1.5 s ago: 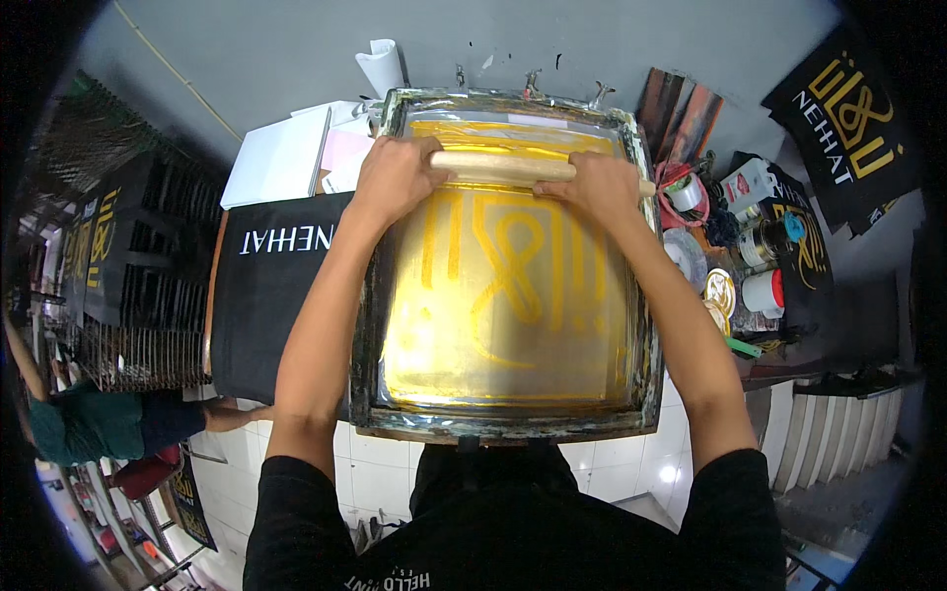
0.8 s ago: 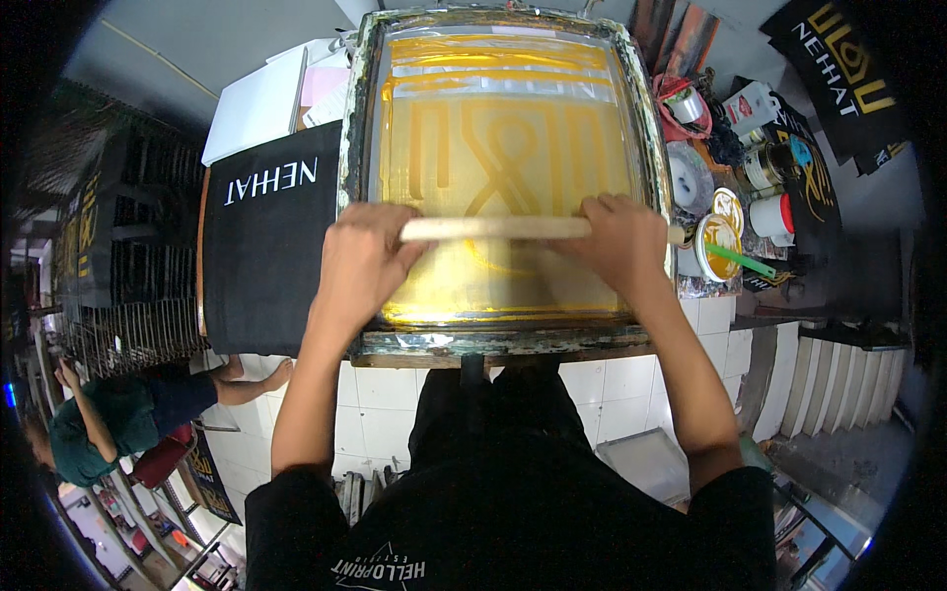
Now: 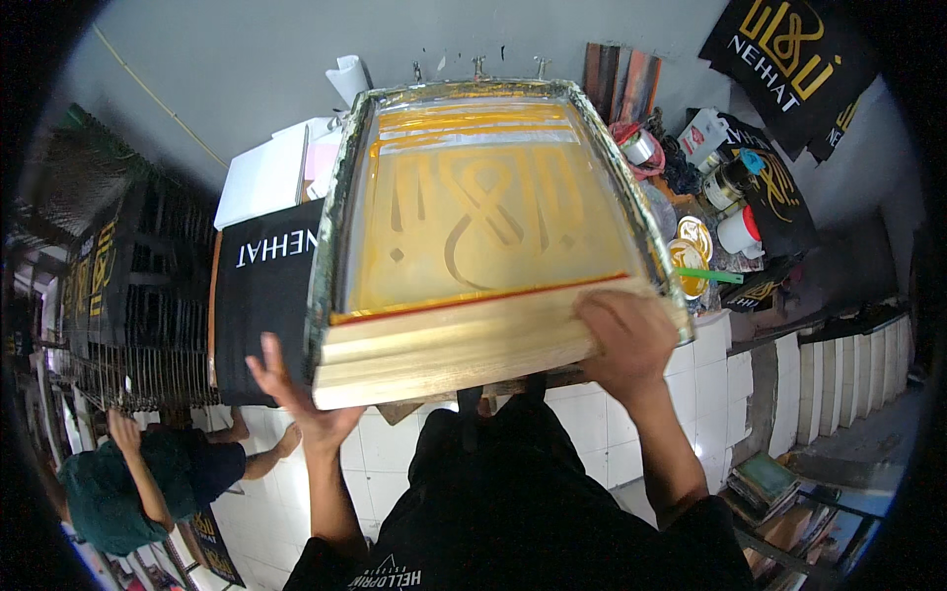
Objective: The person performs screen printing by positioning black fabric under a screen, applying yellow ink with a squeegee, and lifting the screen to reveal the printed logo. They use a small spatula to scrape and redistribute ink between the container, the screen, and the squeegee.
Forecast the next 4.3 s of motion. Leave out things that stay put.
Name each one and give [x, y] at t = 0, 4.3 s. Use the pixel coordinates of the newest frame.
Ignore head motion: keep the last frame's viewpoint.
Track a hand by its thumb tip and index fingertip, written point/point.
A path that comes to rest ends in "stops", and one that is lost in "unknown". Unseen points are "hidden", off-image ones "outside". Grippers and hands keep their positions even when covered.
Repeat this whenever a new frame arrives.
screen printing frame: [488, 222] outside
black NEHAT fabric bag: [266, 303] [536, 226]
left hand: [388, 396]/[273, 364] [548, 96]/[514, 78]
right hand: [590, 336]/[588, 313] outside

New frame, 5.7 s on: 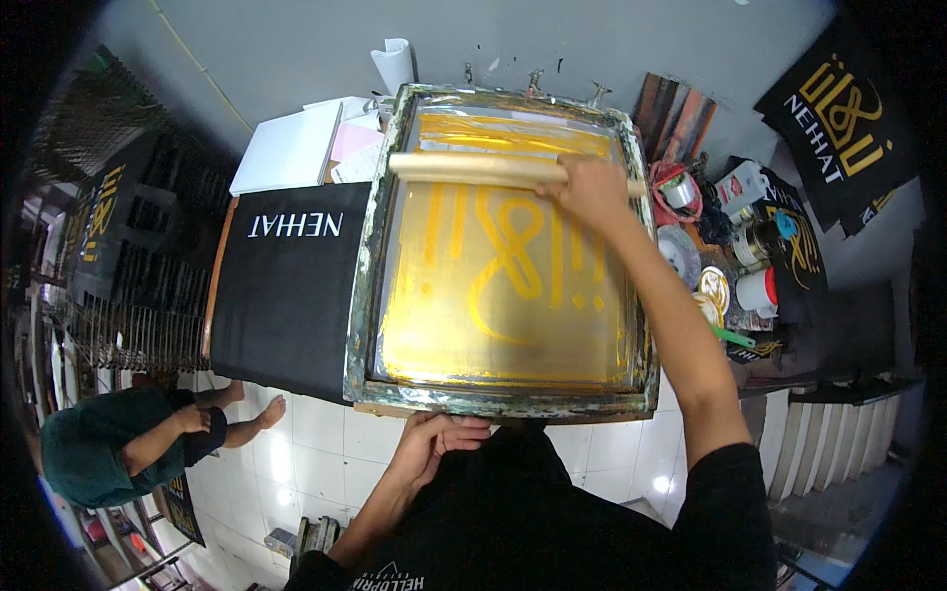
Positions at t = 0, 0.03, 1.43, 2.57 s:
wooden squeegee: [511, 170] [511, 160] [502, 276] [493, 180]
screen printing frame: [506, 248] [506, 248] [507, 255] [487, 237]
left hand: [455, 422]/[473, 414] [453, 421]/[472, 413] [429, 282]/[421, 262] [326, 295]/[225, 240]
right hand: [538, 198]/[563, 172] [538, 187]/[562, 159] [541, 293]/[576, 273] [727, 234]/[744, 202]

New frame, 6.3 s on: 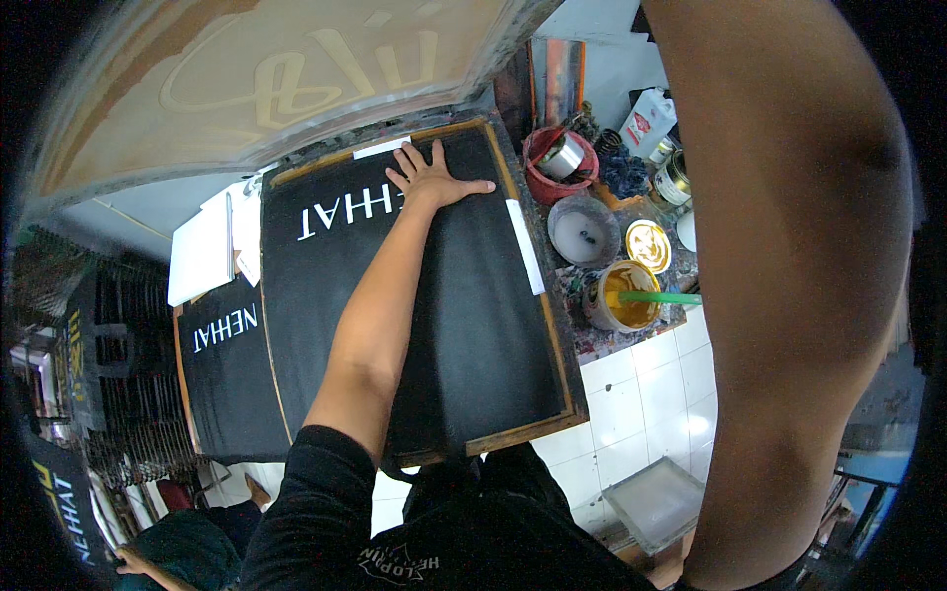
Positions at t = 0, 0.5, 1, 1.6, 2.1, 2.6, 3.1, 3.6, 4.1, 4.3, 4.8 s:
wooden squeegee: hidden hidden hidden [394, 384] [406, 430] [363, 202] [370, 192] [355, 147] [354, 193] [356, 230] [375, 336]
screen printing frame: hidden hidden [278, 101] [400, 265] [406, 268] [412, 277] [401, 284] stops
black NEHAT fabric bag: [414, 295] [412, 299] [402, 311] hidden hidden hidden hidden hidden hidden hidden hidden
left hand: [493, 189]/[432, 142] [528, 281]/[506, 204] [513, 258]/[480, 192] [372, 459]/[387, 452] [380, 466]/[391, 453] [373, 467]/[393, 451] [292, 389]/[302, 379] [296, 173]/[289, 159] [295, 222]/[284, 213] [299, 258]/[287, 246] [311, 362]/[299, 346]

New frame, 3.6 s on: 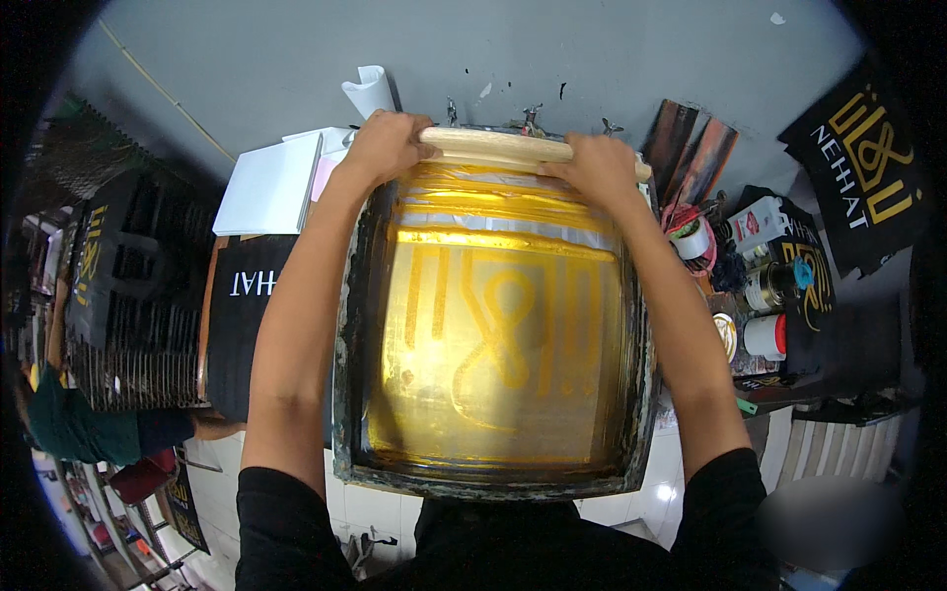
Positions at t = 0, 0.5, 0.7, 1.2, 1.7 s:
wooden squeegee: [511, 151] [502, 205] [496, 249] [489, 372] [479, 466]
left hand: [435, 152]/[428, 132] [424, 211]/[411, 194] [419, 256]/[407, 236] [406, 380]/[397, 359] [401, 480]/[380, 444]
right hand: [540, 170]/[572, 155] [534, 227]/[575, 207] [530, 271]/[577, 247] [539, 380]/[577, 363] [550, 469]/[561, 462]

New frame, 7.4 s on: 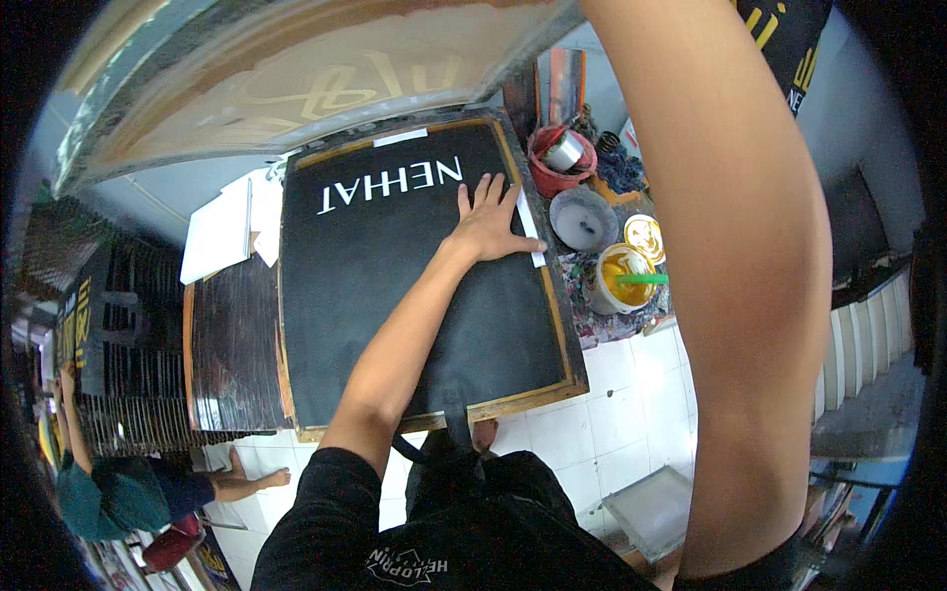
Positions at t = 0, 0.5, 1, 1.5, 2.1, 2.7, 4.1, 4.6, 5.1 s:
wooden squeegee: hidden [373, 336] [397, 336] [396, 340] [378, 156] [383, 134] [386, 139] [389, 164] [371, 159]
screen printing frame: [311, 66] [395, 249] [407, 258] [412, 259] [415, 267] [406, 267] [416, 267] [409, 265] [406, 269]
left hand: [542, 248]/[516, 179] [352, 416]/[374, 420] [385, 428]/[398, 422] [386, 439]/[401, 428] [369, 435]/[402, 431] [284, 334]/[271, 320] [280, 327]/[272, 318] [287, 315]/[265, 302] [308, 188]/[303, 179]
right hand: outside [440, 344]/[453, 314] [453, 345]/[451, 328] [448, 340]/[438, 327] [410, 164]/[410, 140] [415, 138]/[421, 121] [406, 140]/[410, 124] [408, 172]/[422, 147] [425, 167]/[443, 147]

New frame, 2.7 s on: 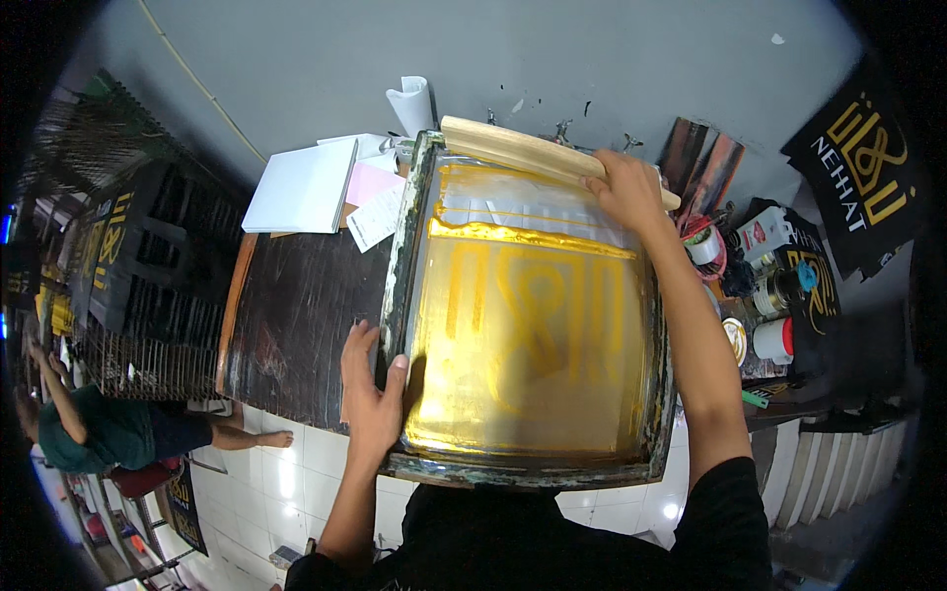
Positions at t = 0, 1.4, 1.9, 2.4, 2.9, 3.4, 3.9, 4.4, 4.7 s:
wooden squeegee: [555, 160] [554, 165] [553, 197] [542, 188] [534, 210] [532, 285] [526, 408] [521, 456] [520, 442]
left hand: [397, 360]/[378, 335] [386, 345]/[370, 324] [403, 338]/[372, 309] [459, 191]/[455, 178] [462, 214]/[450, 198] [459, 290]/[444, 275] [440, 414]/[436, 395] [434, 460]/[434, 444] [442, 449]/[436, 422]
right hand: [589, 181]/[599, 164] [575, 176]/[585, 161] [572, 216]/[592, 193] [593, 218]/[614, 203] [571, 234]/[613, 217] [574, 302]/[615, 280] [582, 417]/[615, 398] [582, 459]/[608, 448] [569, 458]/[609, 435]

